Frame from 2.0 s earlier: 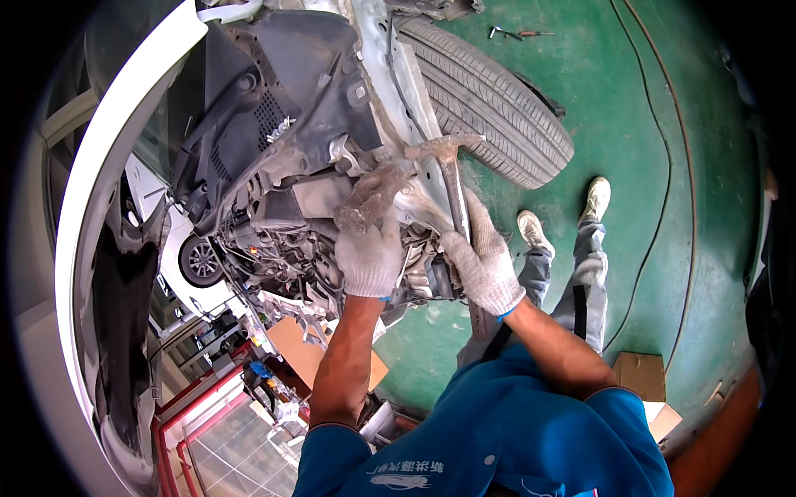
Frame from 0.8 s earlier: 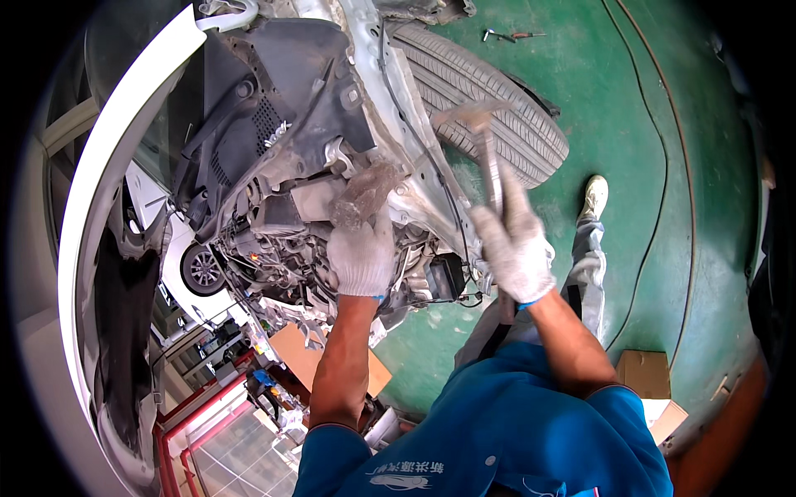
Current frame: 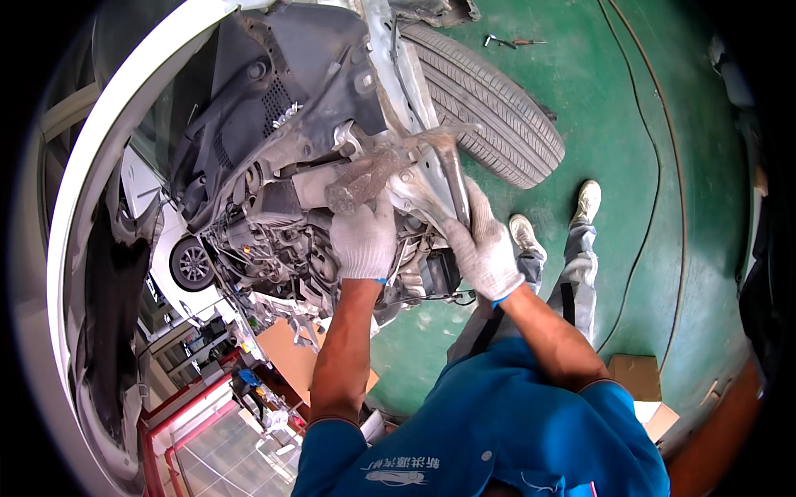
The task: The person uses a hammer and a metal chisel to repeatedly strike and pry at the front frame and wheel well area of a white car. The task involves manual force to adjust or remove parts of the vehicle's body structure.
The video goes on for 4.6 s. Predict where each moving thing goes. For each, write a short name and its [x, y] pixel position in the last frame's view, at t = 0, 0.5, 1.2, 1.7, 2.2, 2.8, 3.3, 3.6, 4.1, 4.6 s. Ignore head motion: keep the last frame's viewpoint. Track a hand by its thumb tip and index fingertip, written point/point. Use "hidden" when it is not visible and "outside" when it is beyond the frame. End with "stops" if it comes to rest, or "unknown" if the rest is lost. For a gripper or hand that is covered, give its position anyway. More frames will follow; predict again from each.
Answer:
slim chisel-peen body hammer: [453, 181] [467, 174] [491, 150] [477, 143] [462, 124] [483, 144] [486, 159] [500, 147] [514, 165] [520, 126]
block-head sledge hammer with metal handle: [367, 194] [371, 185] [427, 253] [481, 208] [482, 199] [486, 229] [496, 283] [500, 295] [499, 301] [451, 283]
left hand: [385, 185]/[369, 179] [388, 180]/[367, 183] [415, 213]/[421, 225] [444, 170]/[450, 182] [446, 168]/[450, 175] [455, 191]/[460, 197] [478, 250]/[483, 255] [486, 263]/[488, 263] [484, 272]/[487, 272] [444, 252]/[449, 258]
right hand: [457, 211]/[471, 162] [457, 214]/[477, 166] [497, 185]/[501, 176] [483, 166]/[490, 135] [474, 152]/[488, 127] [492, 165]/[501, 142] [490, 178]/[502, 157] [505, 172]/[524, 152] [517, 193]/[531, 175] [519, 154]/[517, 149]

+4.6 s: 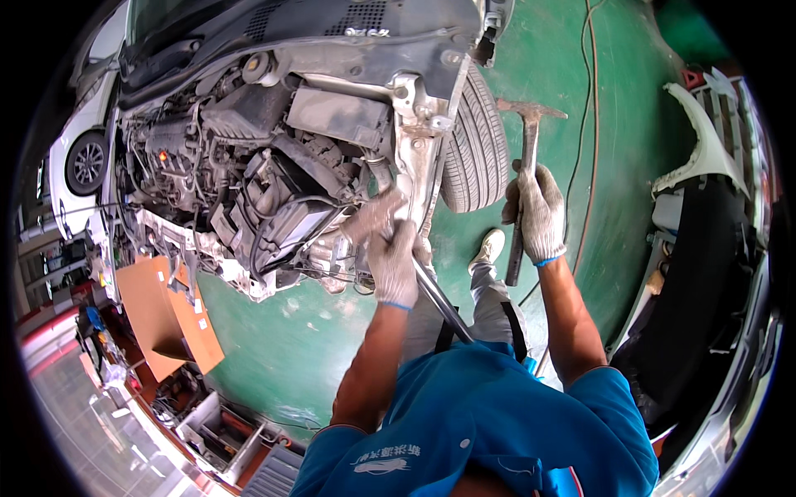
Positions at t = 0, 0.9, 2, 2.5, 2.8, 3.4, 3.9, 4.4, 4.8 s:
slim chisel-peen body hammer: [529, 155] [488, 174] [541, 234] [569, 219] [578, 200] [599, 148] [532, 137] [538, 118] [543, 99]
block-head sledge hammer with metal handle: [404, 255] [387, 171] [382, 251] [478, 249] [533, 231] [555, 190] [520, 169] hidden hidden
left hand: [410, 223]/[411, 231] [394, 165]/[405, 149] [405, 241]/[393, 243] [498, 254]/[488, 257] [547, 231]/[539, 238] [557, 204]/[547, 197] [522, 185]/[516, 177] [525, 144]/[522, 131] [426, 51]/[412, 49]
right hand: [522, 172]/[511, 169] [481, 173]/[465, 179] [537, 223]/[532, 230] [564, 217]/[560, 225] [574, 199]/[571, 203] [596, 152]/[599, 160] [546, 143]/[546, 147] [544, 151]/[546, 151] [549, 112]/[549, 112]

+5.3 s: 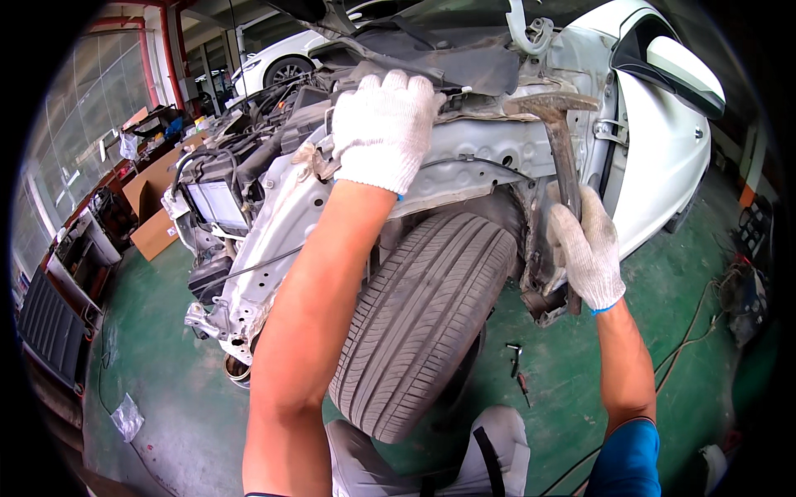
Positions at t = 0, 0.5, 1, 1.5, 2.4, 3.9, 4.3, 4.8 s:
slim chisel-peen body hammer: [563, 162] [566, 122] [558, 120] [540, 145] [527, 159] [526, 127] [664, 92] [541, 119]
left hand: [437, 103]/[412, 97] [435, 100]/[418, 93] [430, 101]/[417, 96] [432, 103]/[415, 97] [435, 103]/[415, 97] [419, 95]/[409, 94] [416, 97]/[407, 97] [435, 99]/[406, 95]
right hand: [559, 208]/[555, 200] [559, 169]/[557, 154] [559, 171]/[567, 170] [528, 193]/[541, 193] [517, 207]/[531, 202] [515, 165]/[536, 159] [612, 117]/[605, 98] [532, 176]/[539, 160]

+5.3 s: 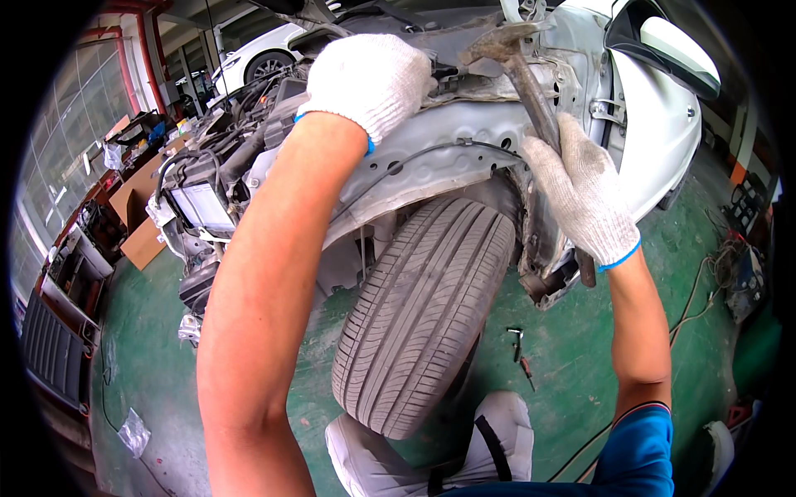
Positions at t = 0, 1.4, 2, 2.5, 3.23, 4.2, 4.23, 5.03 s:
slim chisel-peen body hammer: [535, 106] [553, 167] [539, 185] [538, 120] [519, 132] [501, 260] [489, 266] [449, 296]
left hand: [428, 81]/[392, 79] [429, 82]/[395, 76] [429, 84]/[389, 80] [425, 87]/[391, 81] [427, 86]/[394, 79] [402, 93]/[388, 69] [403, 94]/[387, 68] [410, 92]/[390, 75]
right hand: [537, 154]/[534, 136] [525, 187]/[532, 183] [515, 198]/[527, 190] [516, 151]/[527, 146] [492, 138]/[515, 128] [487, 277]/[478, 282] [480, 280]/[470, 287] [434, 316]/[446, 308]

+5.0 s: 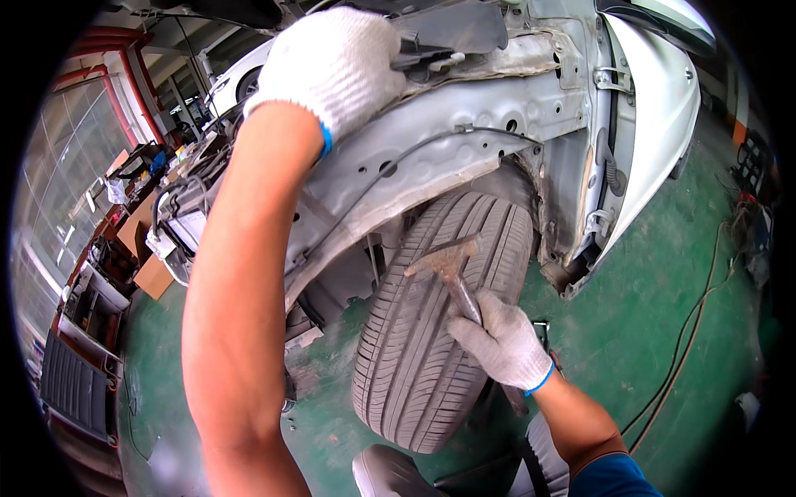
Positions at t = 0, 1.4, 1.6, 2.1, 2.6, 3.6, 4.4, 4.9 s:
slim chisel-peen body hammer: [468, 303] [546, 322] [571, 215] [557, 243] [466, 307] [435, 234] [407, 166] [480, 197]
left hand: [393, 82]/[369, 68] [394, 147]/[395, 103] [400, 148]/[407, 106] [383, 132]/[392, 103] [352, 119]/[370, 90] [375, 105]/[385, 86] [377, 96]/[389, 76] [386, 103]/[397, 82]
right hand: [452, 328]/[465, 316] [524, 335]/[534, 350] [536, 202]/[539, 236] [518, 197]/[479, 243] [419, 296]/[399, 309] [342, 196]/[329, 211] [315, 151]/[331, 171] [428, 218]/[464, 215]

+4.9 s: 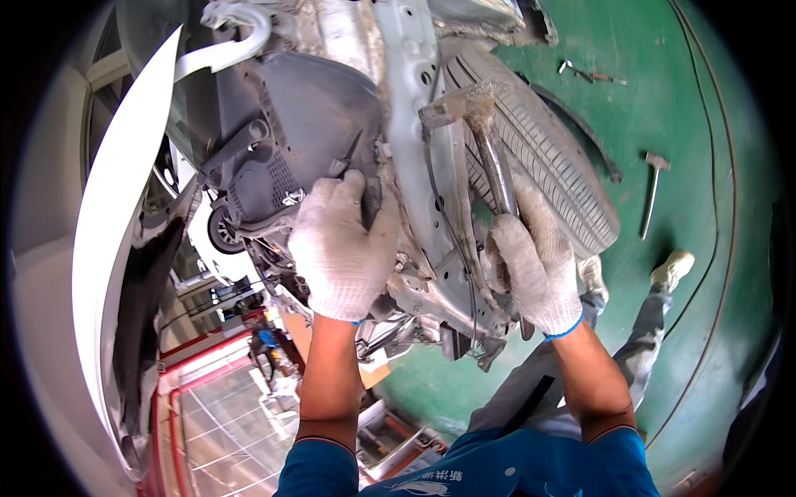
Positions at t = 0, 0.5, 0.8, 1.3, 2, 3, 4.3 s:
slim chisel-peen body hammer: [494, 168] [483, 185] [447, 200] [449, 183] [458, 184] [471, 176] [446, 191]
left hand: [384, 197]/[361, 179] [397, 197]/[372, 190] [398, 196]/[372, 185] [400, 196]/[370, 177] [403, 200]/[373, 178] [403, 196]/[375, 183] [400, 194]/[372, 177]
right hand: [502, 225]/[497, 180] [485, 247]/[499, 190] [467, 235]/[477, 183] [473, 228]/[482, 167] [470, 233]/[485, 189] [472, 221]/[474, 195] [449, 219]/[462, 215]

